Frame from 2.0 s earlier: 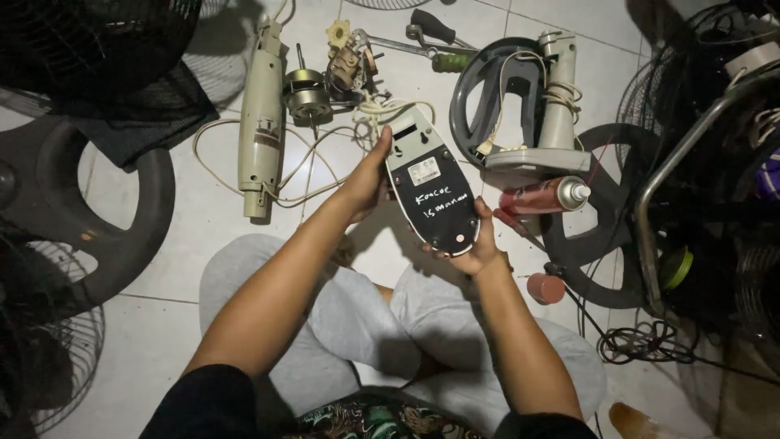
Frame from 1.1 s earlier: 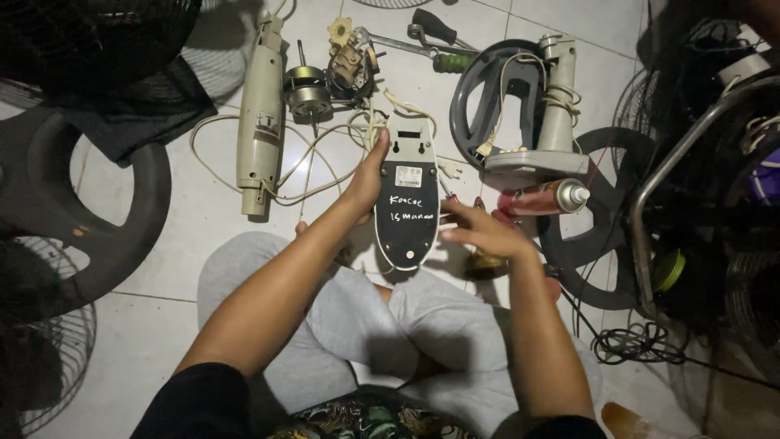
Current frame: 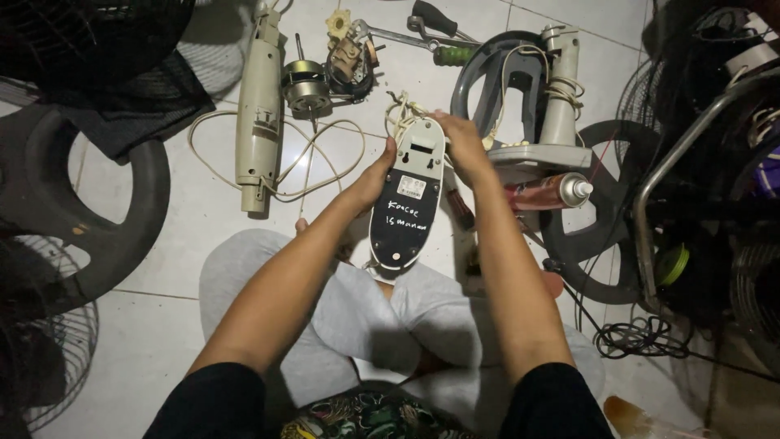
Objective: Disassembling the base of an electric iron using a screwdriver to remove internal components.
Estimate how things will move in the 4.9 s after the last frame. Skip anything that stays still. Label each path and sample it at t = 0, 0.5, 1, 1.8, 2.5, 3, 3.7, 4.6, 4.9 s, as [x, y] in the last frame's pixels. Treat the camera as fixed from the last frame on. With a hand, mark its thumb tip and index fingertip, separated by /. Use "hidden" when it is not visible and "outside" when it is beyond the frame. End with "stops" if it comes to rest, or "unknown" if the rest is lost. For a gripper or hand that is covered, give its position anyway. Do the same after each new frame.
red and black handled screwdriver: [458, 205] [458, 205] [458, 205] [458, 205] [458, 205] [468, 183] [479, 146] [468, 142] [468, 145]
cream bundled power cord: [403, 113] [384, 119] stops
left hand: [393, 137]/[409, 153] [405, 151]/[407, 156] [412, 146]/[411, 160] [409, 122]/[430, 143] [381, 119]/[404, 135] [389, 108]/[399, 124] [401, 104]/[393, 125] [411, 116]/[403, 129] [412, 116]/[402, 129]
right hand: [438, 114]/[431, 117] [438, 131]/[431, 125] [445, 124]/[425, 134] [443, 137]/[425, 133] [465, 156]/[460, 157] [466, 194]/[472, 187] [490, 159]/[515, 162] [479, 153]/[499, 157] [477, 154]/[498, 159]

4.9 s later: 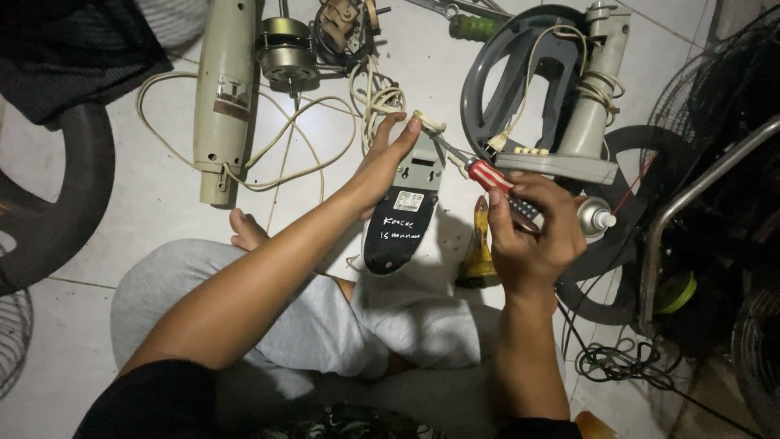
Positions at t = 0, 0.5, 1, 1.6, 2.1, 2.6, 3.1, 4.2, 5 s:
red and black handled screwdriver: [489, 177] [489, 178] [483, 181] [485, 177] [484, 178] [483, 177] [481, 179] [481, 182] [469, 170]
left hand: [421, 114]/[405, 114] [422, 117]/[407, 115] [427, 120]/[407, 114] [418, 129]/[410, 123] [421, 132]/[412, 126] [421, 133]/[411, 125] [430, 130]/[417, 124] [432, 133]/[418, 126] [430, 123]/[416, 118]
right hand: [496, 181]/[520, 189] [499, 185]/[521, 194] [486, 187]/[516, 189] [495, 181]/[522, 182] [487, 189]/[515, 190] [490, 186]/[515, 186] [477, 214]/[494, 215] [488, 191]/[499, 184] [481, 173]/[489, 159]

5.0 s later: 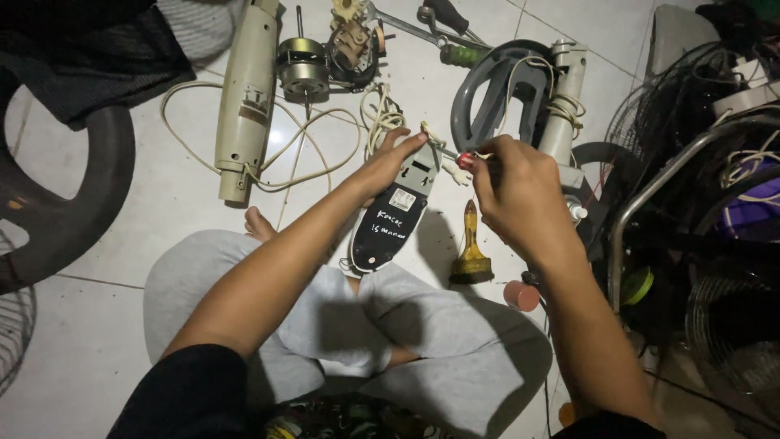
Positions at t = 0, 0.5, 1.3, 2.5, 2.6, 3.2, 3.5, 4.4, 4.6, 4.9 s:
red and black handled screwdriver: [467, 160] [464, 158] [454, 147] [459, 141] [459, 139] [458, 139] [452, 139] [459, 136] stops
left hand: [426, 133]/[409, 134] [428, 131]/[410, 133] [415, 115]/[402, 121] [412, 119]/[402, 123] [413, 119]/[403, 123] [413, 120]/[402, 124] [409, 122]/[399, 126] [411, 120]/[402, 125] [407, 127]/[406, 126] [409, 129]/[406, 127]
right hand: [475, 166]/[480, 156] [464, 169]/[481, 135] [461, 159]/[465, 147] [446, 132]/[474, 117] [445, 133]/[479, 125] [445, 140]/[472, 127] [461, 159]/[464, 149] [463, 150]/[468, 120] [454, 126]/[491, 104] [476, 138]/[477, 113]

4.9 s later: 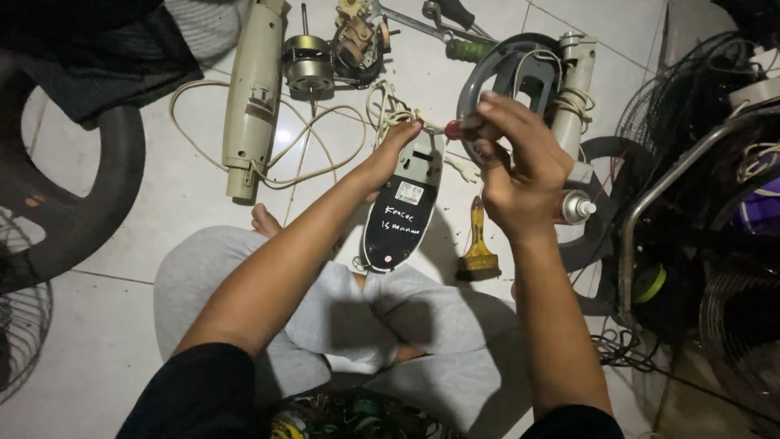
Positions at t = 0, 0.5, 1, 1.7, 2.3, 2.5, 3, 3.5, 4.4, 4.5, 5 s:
red and black handled screwdriver: [459, 129] [460, 128] [461, 128] [459, 134] [465, 139] [459, 135] [479, 136] [477, 183] [475, 180] stops
left hand: [413, 126]/[412, 124] [414, 125]/[411, 123] [422, 118]/[409, 122] [423, 118]/[411, 121] [417, 115]/[404, 120] [417, 117]/[406, 121] [415, 116]/[407, 122] [423, 119]/[412, 120] stops
right hand: [481, 135]/[482, 109] [478, 141]/[479, 114] [476, 124]/[484, 114] [468, 131]/[477, 104] [469, 164]/[483, 118] [467, 149]/[473, 110] [478, 152]/[489, 128] [475, 188]/[485, 175] [474, 183]/[490, 179] [471, 184]/[489, 182] [488, 171]/[491, 177]

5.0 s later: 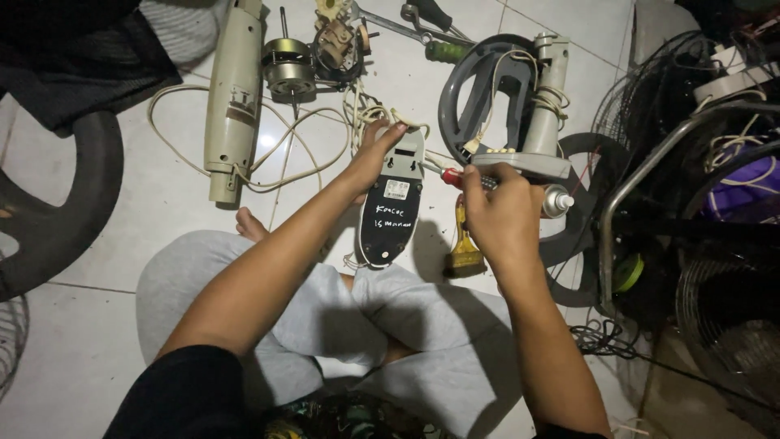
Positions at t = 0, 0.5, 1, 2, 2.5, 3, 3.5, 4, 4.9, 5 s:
red and black handled screwdriver: [456, 178] [450, 177] [447, 178] [445, 170] [447, 175] [440, 170] [452, 169] [449, 166] [443, 164] [442, 163]
left hand: [408, 121]/[389, 120] [409, 120]/[390, 120] [412, 120]/[394, 123] [404, 117]/[388, 120] [407, 117]/[391, 119] [398, 115]/[386, 116] stops
right hand: [468, 171]/[472, 178] [453, 189]/[456, 178] [465, 200]/[448, 194] [450, 191]/[463, 178] [455, 177]/[466, 152] [454, 187]/[436, 171] [436, 168]/[473, 161] [440, 185]/[472, 170] [436, 174]/[453, 153] [444, 169]/[462, 156]

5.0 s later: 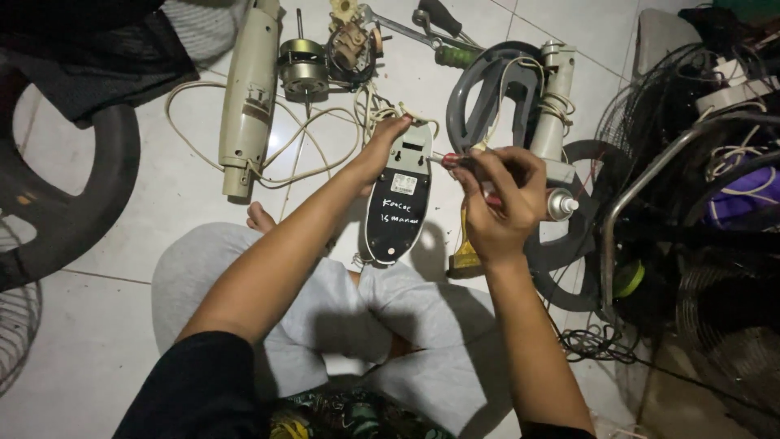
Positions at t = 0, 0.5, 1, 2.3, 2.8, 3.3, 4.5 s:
right hand: [455, 167]/[473, 154] [477, 161]/[482, 142] [466, 172]/[487, 168] [455, 185]/[452, 183] [459, 189]/[458, 171] [470, 185]/[464, 159] [456, 183]/[468, 148]

